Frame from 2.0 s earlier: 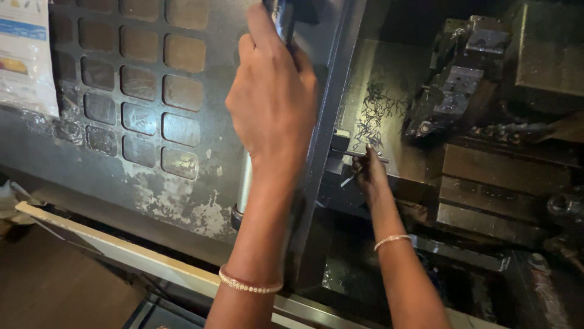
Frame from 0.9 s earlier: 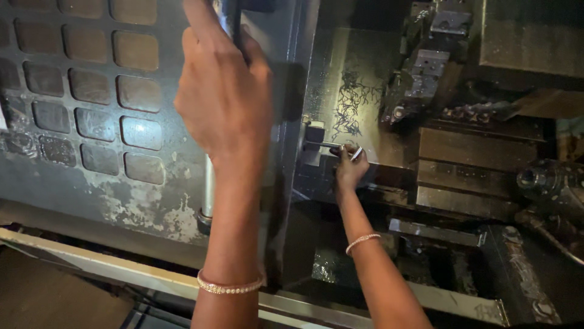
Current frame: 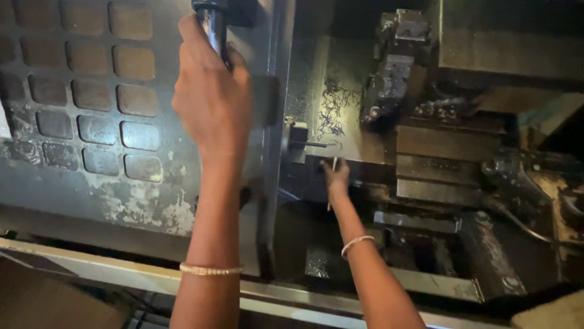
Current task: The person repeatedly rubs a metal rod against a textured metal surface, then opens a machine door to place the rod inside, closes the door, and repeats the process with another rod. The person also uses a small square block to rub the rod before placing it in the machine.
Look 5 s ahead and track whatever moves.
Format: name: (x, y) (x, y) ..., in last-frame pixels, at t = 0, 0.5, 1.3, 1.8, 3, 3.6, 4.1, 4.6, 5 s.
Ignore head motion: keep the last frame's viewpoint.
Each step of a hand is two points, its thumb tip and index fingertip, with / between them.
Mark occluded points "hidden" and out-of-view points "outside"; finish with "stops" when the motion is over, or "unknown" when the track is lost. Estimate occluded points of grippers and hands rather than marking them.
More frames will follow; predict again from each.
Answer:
grey sliding machine door with grid window and steel handle: (128, 131) (118, 149) (121, 148) (210, 163) (354, 180) (360, 185) stops
shiny steel rod: (332, 178) (320, 195) (348, 245) (415, 285) outside outside outside outside outside
left hand: (228, 52)/(194, 23) (225, 160)/(221, 150) (237, 154)/(232, 158) (370, 188)/(358, 189) outside/(576, 217) outside/(569, 214) outside/(568, 212) outside/(565, 210) outside/(564, 206)
right hand: (322, 163)/(327, 160) (307, 191)/(306, 193) (333, 216)/(331, 213) (407, 250)/(400, 246) outside outside outside outside outside

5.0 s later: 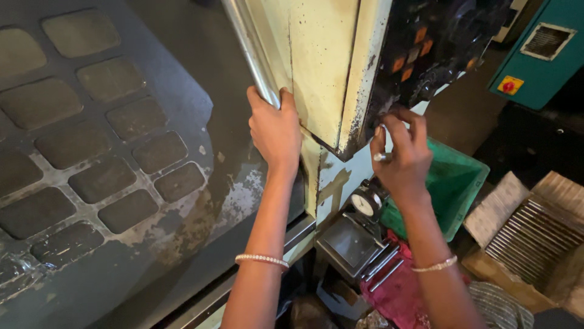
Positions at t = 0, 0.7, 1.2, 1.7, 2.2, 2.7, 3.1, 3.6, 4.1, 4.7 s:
grey sliding machine door with grid window and steel handle: (137, 155) (169, 164) (183, 164) (181, 161) (178, 158) (177, 157) (174, 157) (174, 159) (171, 159) (162, 161)
shiny steel rod: (381, 157) (350, 224) (359, 236) (357, 237) (359, 224) stops
left hand: (284, 88)/(265, 90) (283, 100)/(255, 88) (283, 104)/(263, 92) (285, 102)/(268, 92) (288, 101)/(268, 93) stops
right hand: (382, 130)/(387, 119) (352, 237)/(348, 227) (354, 244)/(353, 234) (355, 249)/(356, 242) (355, 238)/(357, 229) (353, 232)/(356, 226) stops

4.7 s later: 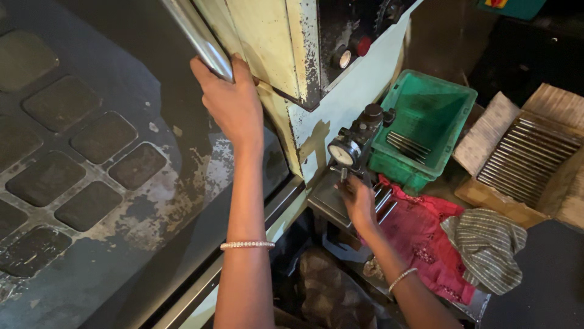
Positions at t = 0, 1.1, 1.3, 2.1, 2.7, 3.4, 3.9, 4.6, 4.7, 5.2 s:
grey sliding machine door with grid window and steel handle: (105, 151) (103, 146) (102, 149) (38, 180) stops
shiny steel rod: (344, 175) (360, 179) (359, 178) (317, 203) (314, 205) (307, 206) (299, 216) (305, 225) (310, 225) (314, 224)
small square slotted gauge block: hidden hidden hidden hidden (298, 216) (300, 223) (300, 228) (301, 228) (307, 229) (310, 228)
small square gauge block with keyhole slot: hidden hidden hidden hidden (295, 239) (298, 270) (297, 271) (292, 277) (295, 279) (298, 276)
left hand: (236, 56)/(209, 56) (236, 56)/(212, 58) (237, 57)/(211, 58) (262, 164)/(229, 150) (274, 228)/(280, 216) (291, 220)/(300, 230) (289, 221)/(299, 227) (290, 226)/(300, 232) (294, 227)/(303, 230) (297, 228)/(305, 232)
right hand: (339, 187)/(342, 181) (354, 187)/(362, 179) (356, 181)/(366, 173) (319, 209)/(320, 194) (305, 216)/(310, 220) (326, 204)/(317, 207) (317, 228)/(319, 214) (324, 242)/(319, 226) (325, 241)/(322, 237) (327, 237)/(326, 246)

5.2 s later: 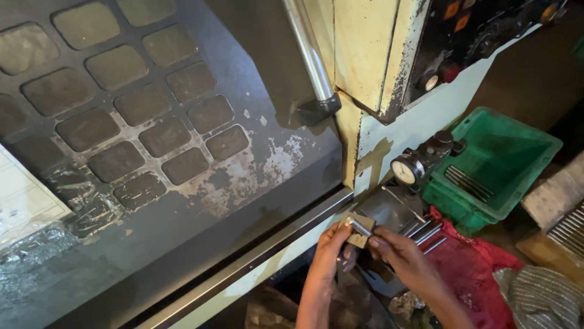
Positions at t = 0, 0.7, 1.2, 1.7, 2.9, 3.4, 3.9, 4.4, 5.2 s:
shiny steel rod: (361, 228) (361, 239) (324, 265) (359, 262) (342, 256) (344, 262) (355, 264) (360, 271) (368, 263)
small square slotted gauge block: (359, 230) (325, 223) (324, 227) (323, 216) (338, 218) (352, 224) (351, 222) (358, 225) (348, 224)
small square gauge block with keyhole slot: (339, 271) (326, 265) (321, 253) (340, 247) (345, 256) (346, 265) (355, 260) (359, 263) (355, 271)
left hand: (347, 227)/(353, 233) (314, 225)/(324, 243) (311, 224)/(321, 237) (315, 216)/(328, 219) (332, 215)/(343, 219) (347, 220)/(345, 218) (350, 217)/(354, 220) (357, 221)/(358, 227) (344, 220)/(350, 223)
right hand: (373, 243)/(369, 252) (356, 260)/(355, 246) (334, 277)/(333, 252) (356, 270)/(358, 255) (357, 260)/(355, 253) (358, 266)/(355, 277) (351, 279)/(348, 268) (354, 283)/(354, 277) (365, 269)/(359, 258)

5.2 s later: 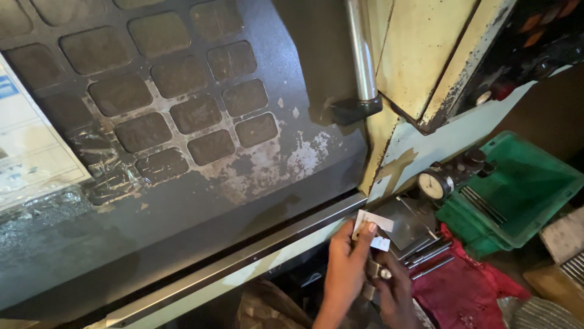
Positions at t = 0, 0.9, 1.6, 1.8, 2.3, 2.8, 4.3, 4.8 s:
shiny steel rod: (382, 272) (419, 282) (414, 249) (428, 246) (431, 217) (479, 205) hidden hidden
shiny steel rod: hidden hidden hidden hidden hidden hidden (417, 285) (379, 265)
small square slotted gauge block: (373, 230) (345, 224) (368, 239) (381, 236) hidden hidden hidden hidden
small square gauge block with keyhole slot: (370, 279) (369, 256) (375, 244) (387, 239) hidden hidden hidden hidden
left hand: (371, 225)/(375, 229) (337, 226)/(350, 227) (368, 243)/(378, 242) (373, 248)/(375, 246) (372, 264)/(376, 264) (391, 272)/(396, 271) (403, 294)/(398, 289) (335, 270)/(336, 261)
right hand: (378, 279)/(374, 266) (383, 260)/(383, 262) (392, 249)/(388, 249) (403, 242)/(402, 244) (427, 217)/(436, 217) (471, 216)/(480, 212) (429, 288)/(422, 298) (362, 258)/(347, 268)

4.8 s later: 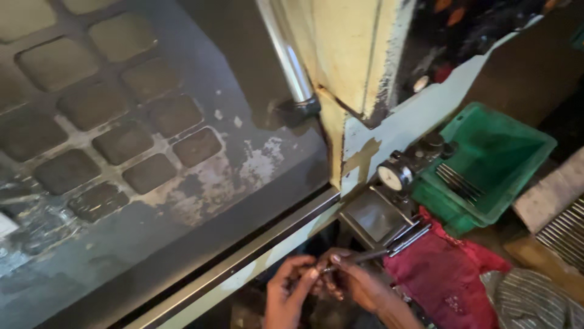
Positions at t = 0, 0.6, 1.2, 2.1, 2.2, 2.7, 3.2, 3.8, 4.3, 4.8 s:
shiny steel rod: (356, 260) (239, 141) (163, 80) (162, 78) (162, 78) (163, 78) stops
left hand: (312, 271)/(314, 261) (138, 151)/(89, 125) (80, 94)/(11, 68) (79, 91)/(9, 65) (79, 92)/(8, 64) (80, 90)/(8, 61) (77, 90)/(6, 60) stops
right hand: (337, 256)/(323, 267) (215, 132)/(210, 116) (144, 77)/(136, 37) (144, 72)/(136, 35) (145, 73)/(136, 36) (144, 71)/(140, 29) (147, 70)/(142, 31) (148, 68)/(139, 33) stops

